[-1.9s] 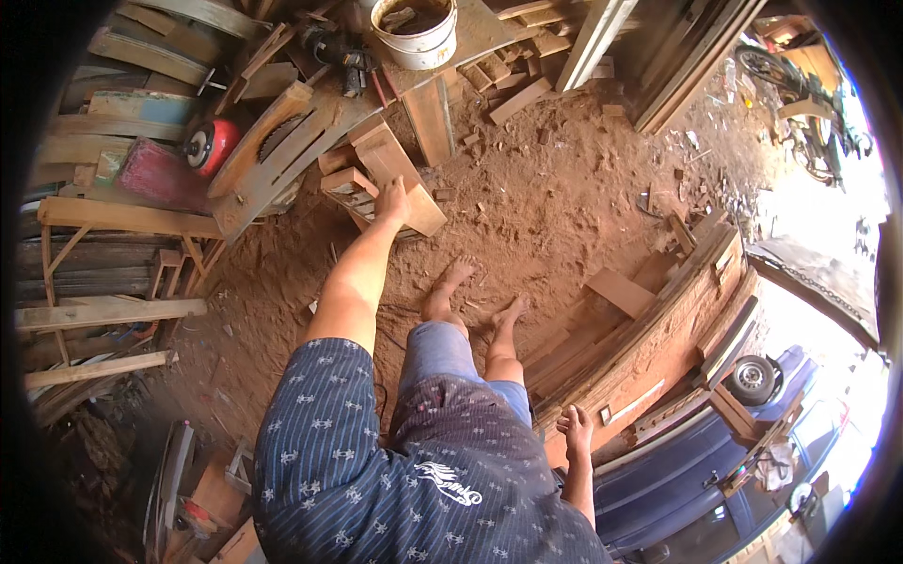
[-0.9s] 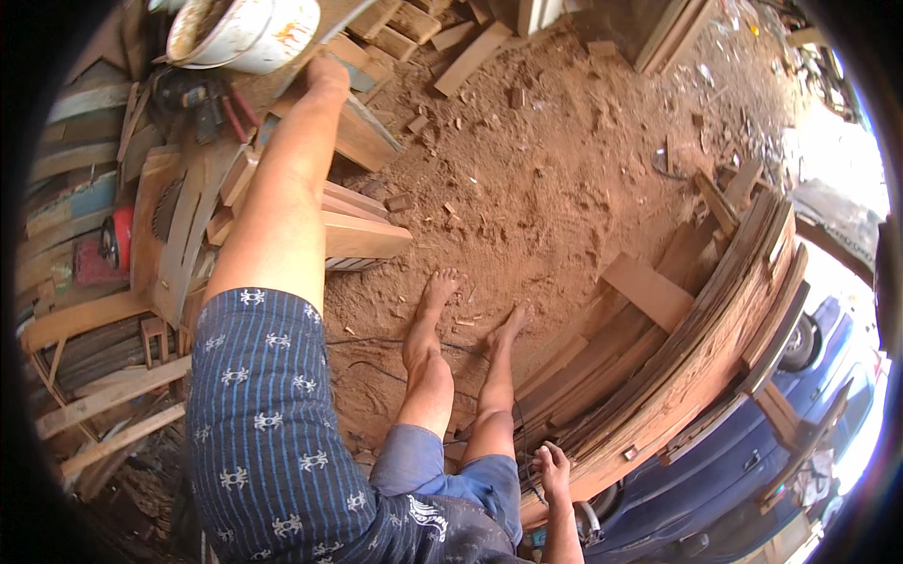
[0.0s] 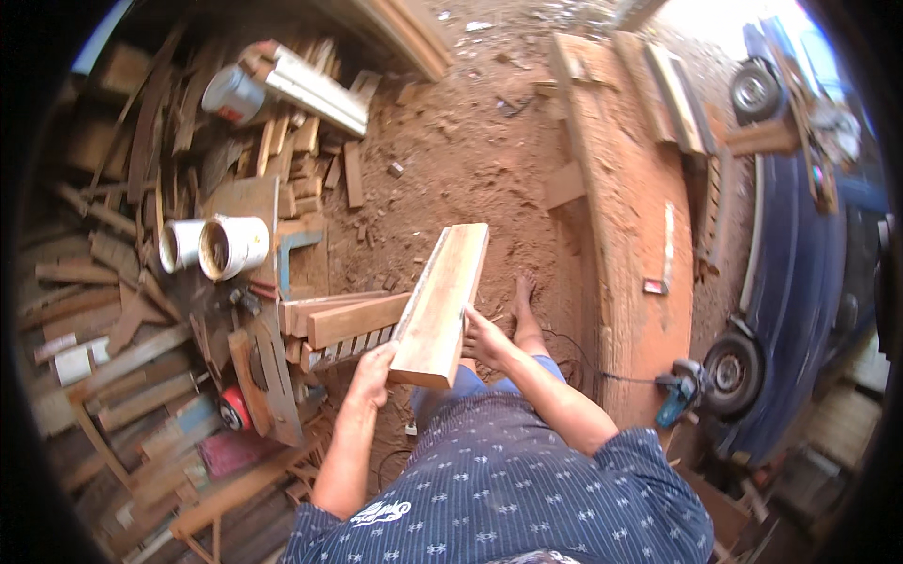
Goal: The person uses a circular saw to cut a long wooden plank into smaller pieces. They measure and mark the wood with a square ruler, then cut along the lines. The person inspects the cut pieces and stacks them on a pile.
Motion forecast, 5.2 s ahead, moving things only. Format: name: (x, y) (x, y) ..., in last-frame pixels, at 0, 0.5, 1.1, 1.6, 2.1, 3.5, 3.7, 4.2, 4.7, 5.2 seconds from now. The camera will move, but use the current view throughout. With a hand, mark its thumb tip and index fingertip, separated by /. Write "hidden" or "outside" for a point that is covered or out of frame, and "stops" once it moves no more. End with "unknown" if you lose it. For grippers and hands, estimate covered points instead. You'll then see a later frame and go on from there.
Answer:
wide wooden plank with a pale planed face: (443, 300) (576, 242) (649, 236) (692, 242) (697, 239) (751, 212) (751, 239) (758, 258) stops
metal try square with a red handle: (666, 254) (666, 254) (666, 254) (656, 244) (660, 248) (747, 312) (749, 299) (731, 313) stops
left hand: (394, 342)/(404, 343) (523, 310)/(530, 289) (667, 275)/(640, 236) (696, 265)/(674, 228) (702, 258)/(678, 215) (751, 240)/(739, 187) (746, 261)/(743, 226) (744, 277)/(747, 243) stops
right hand: (469, 309)/(464, 316) (586, 269)/(579, 256) (668, 245)/(643, 239) (637, 269)/(657, 268) (653, 269)/(654, 274) (744, 327)/(734, 330) (746, 336)/(737, 340) (732, 351)/(724, 355) stops

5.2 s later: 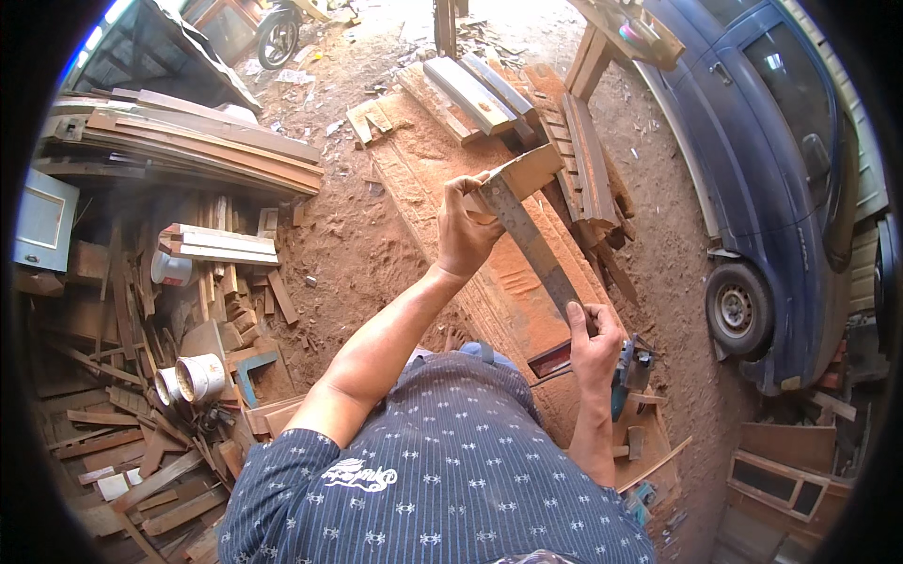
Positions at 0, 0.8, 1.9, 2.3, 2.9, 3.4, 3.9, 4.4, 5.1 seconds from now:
wide wooden plank with a pale planed face: (522, 176) (500, 194) (489, 203) (406, 189) (388, 235) (391, 250) (382, 250) (373, 246) (378, 213)
metal try square with a red handle: (540, 259) (577, 246) (559, 243) (541, 294) (533, 176) (377, 226) (385, 222) (376, 224) (417, 190)
left hand: (516, 213)/(477, 185) (491, 230)/(491, 164) (484, 236)/(481, 161) (403, 184)/(340, 165) (363, 250)/(336, 248) (375, 252)/(346, 254) (376, 248)/(347, 252) (366, 246)/(339, 252) (318, 215)/(354, 224)
right hand: (574, 305)/(580, 317) (606, 294)/(605, 305) (595, 289)/(598, 298) (532, 355)/(534, 336) (521, 242)/(519, 238) (436, 252)/(430, 245) (438, 250)/(434, 246) (430, 250)/(426, 247) (449, 215)/(448, 216)

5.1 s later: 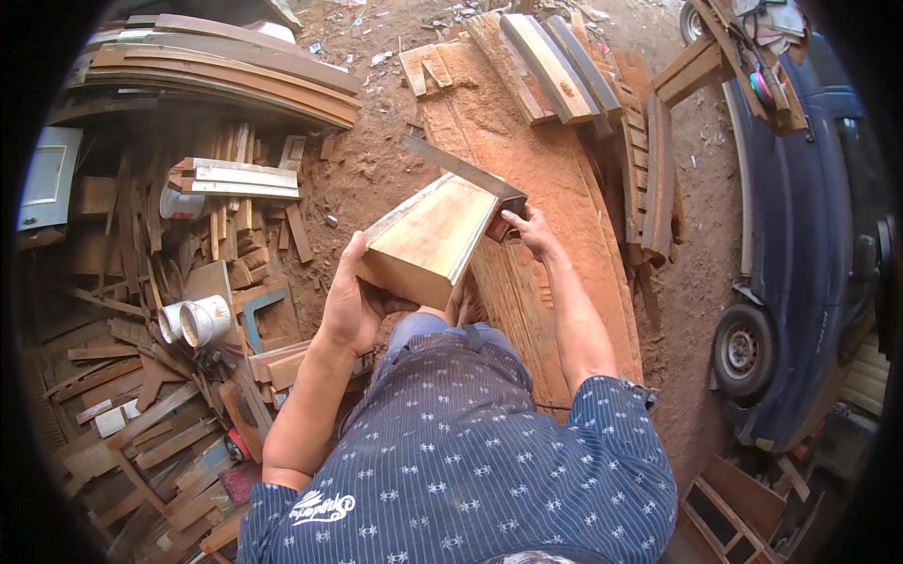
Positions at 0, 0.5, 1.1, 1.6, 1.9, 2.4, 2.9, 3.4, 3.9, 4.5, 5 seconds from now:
wide wooden plank with a pale planed face: (433, 235) (439, 212) (445, 206) (442, 181) (442, 183) (422, 184) (409, 190) (422, 219) (437, 254) (440, 272) (487, 271)
metal try square with a red handle: (473, 173) (468, 173) (465, 170) (469, 163) (478, 158) (477, 169) (473, 165) (426, 181) (418, 219) (498, 194) (463, 256)
left hand: (358, 233)/(400, 236) (364, 198)/(405, 208) (362, 190)/(403, 202) (383, 144)/(432, 160) (368, 151)/(426, 164) (336, 166)/(399, 177) (309, 178)/(371, 180) (342, 204)/(413, 197) (368, 234)/(436, 221) (427, 306)/(423, 271) (478, 358)/(460, 289)
right hand: (504, 212)/(502, 211) (504, 207)/(501, 202) (501, 204)/(498, 201) (509, 197)/(508, 199) (514, 193)/(512, 194) (509, 196)/(508, 195) (507, 190)/(506, 189) (493, 224)/(487, 213) (493, 282)/(486, 264) (540, 275)/(538, 267) (519, 299)/(517, 287)

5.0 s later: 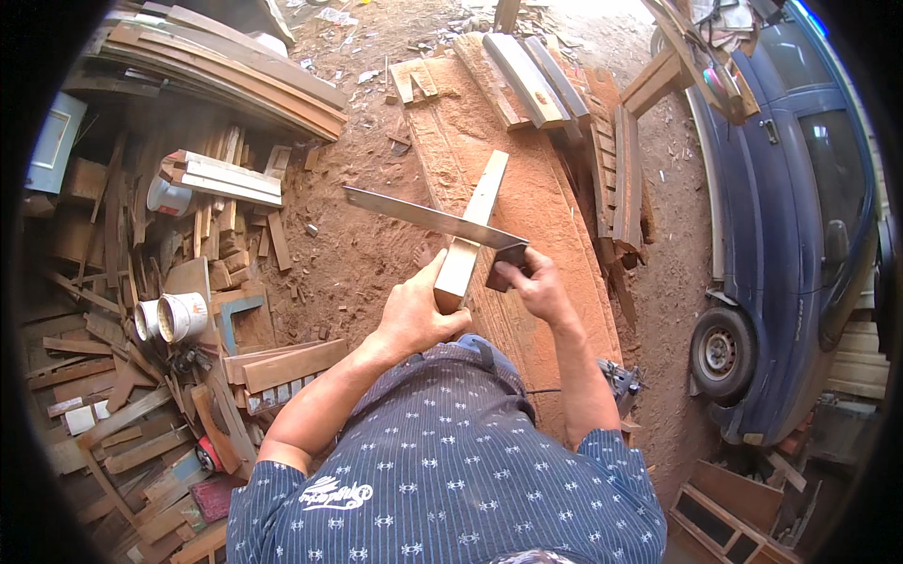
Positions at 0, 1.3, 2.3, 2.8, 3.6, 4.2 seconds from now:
wide wooden plank with a pale planed face: (473, 230) (441, 189) (435, 156) (439, 171) (438, 170) (432, 173)
metal try square with a red handle: (449, 226) (565, 249) stops
teal circular saw: (619, 386) (619, 386) (619, 386) (607, 392) (618, 370) (514, 335)
left hand: (465, 314)/(447, 250) (424, 119)/(417, 103) (420, 180)/(424, 198) (412, 166)/(414, 181) (433, 198)/(438, 209) (425, 198)/(429, 207)
right hand: (502, 265)/(499, 255) (484, 231)/(487, 254) (499, 242)/(510, 247) (569, 387)/(577, 387) (642, 384)/(642, 378) (520, 379)/(527, 369)

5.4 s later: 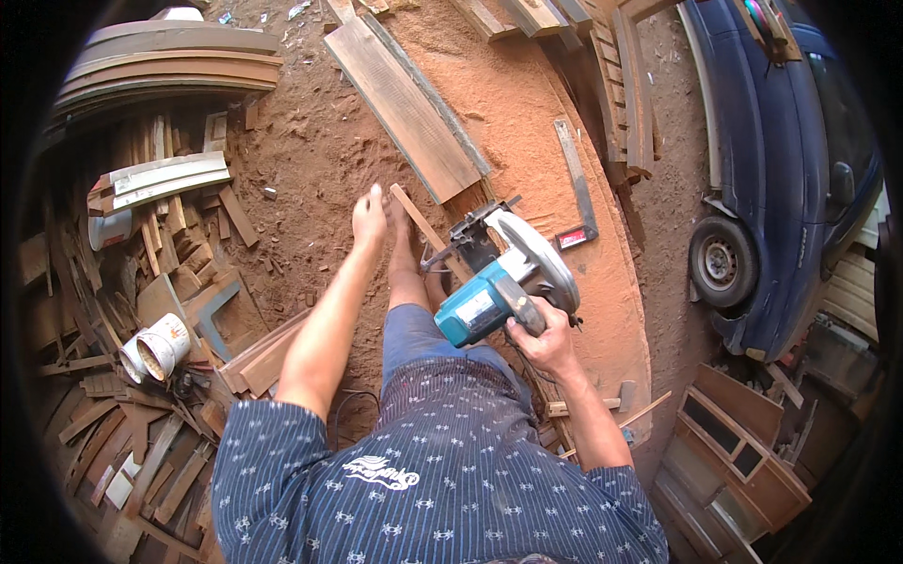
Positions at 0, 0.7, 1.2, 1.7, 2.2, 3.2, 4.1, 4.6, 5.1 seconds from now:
teal circular saw: (508, 282) (484, 230) (473, 208) (465, 184) (474, 154) (485, 84) (419, 1) outside outside
left hand: (379, 185)/(388, 198) (423, 217)/(418, 210) (412, 201)/(407, 194) (404, 190)/(400, 185) (428, 166)/(393, 124) (381, 120)/(366, 88) (353, 87)/(345, 58) (336, 66)/(329, 41) (329, 52)/(328, 37)
right hand: (514, 322)/(518, 303) (491, 269)/(499, 253) (480, 256)/(488, 239) (471, 238)/(479, 224) (456, 224)/(465, 208) (399, 169)/(415, 148) (362, 118)/(378, 98) (335, 90)/(353, 72) (319, 74)/(337, 58)

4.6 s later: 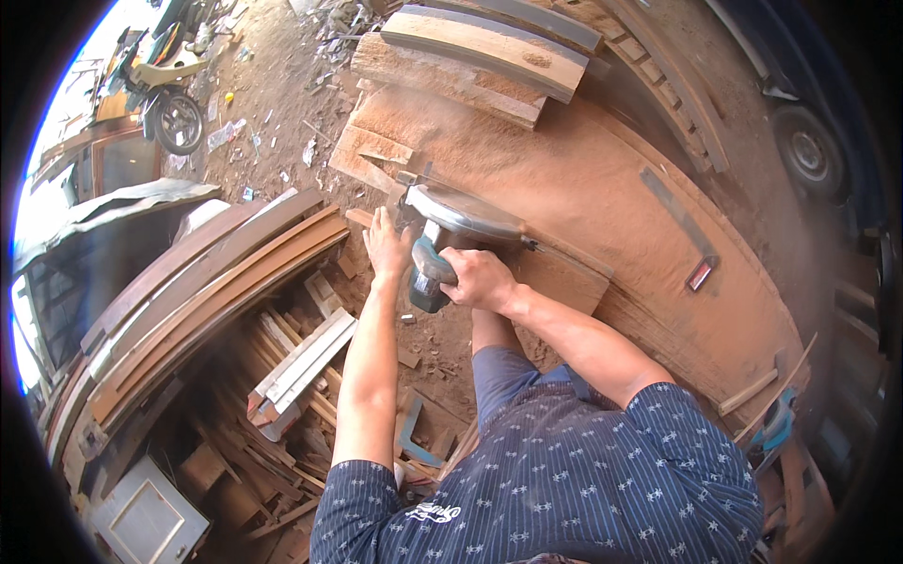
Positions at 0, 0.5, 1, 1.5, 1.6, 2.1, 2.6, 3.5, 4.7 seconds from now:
wide wooden plank with a pale planed face: (529, 268) (529, 268) (529, 268) (529, 268) (529, 268) (498, 295) (607, 459) (585, 501) outside
teal circular saw: (451, 235) (431, 206) (408, 195) (367, 192) (370, 192) (664, 555) (808, 405) (780, 369) (777, 394)
narrow wooden strip: hidden hidden (506, 206) (506, 206) (506, 206) (506, 206) (506, 206) (506, 206) (532, 229)
left hand: (410, 229)/(382, 208) (392, 219)/(376, 201) (373, 212)/(358, 198) (355, 206)/(343, 194) (353, 206)/(341, 195) (519, 267)/(529, 271) (553, 323)/(556, 312) (446, 394)/(471, 363) (459, 408)/(484, 390)
right hand: (444, 286)/(446, 258) (416, 277)/(419, 251) (386, 267)/(397, 243) (366, 254)/(373, 231) (379, 259)/(382, 231) (676, 372)/(677, 325) (772, 332)/(778, 314) (722, 331)/(722, 322) (574, 264)/(568, 255)

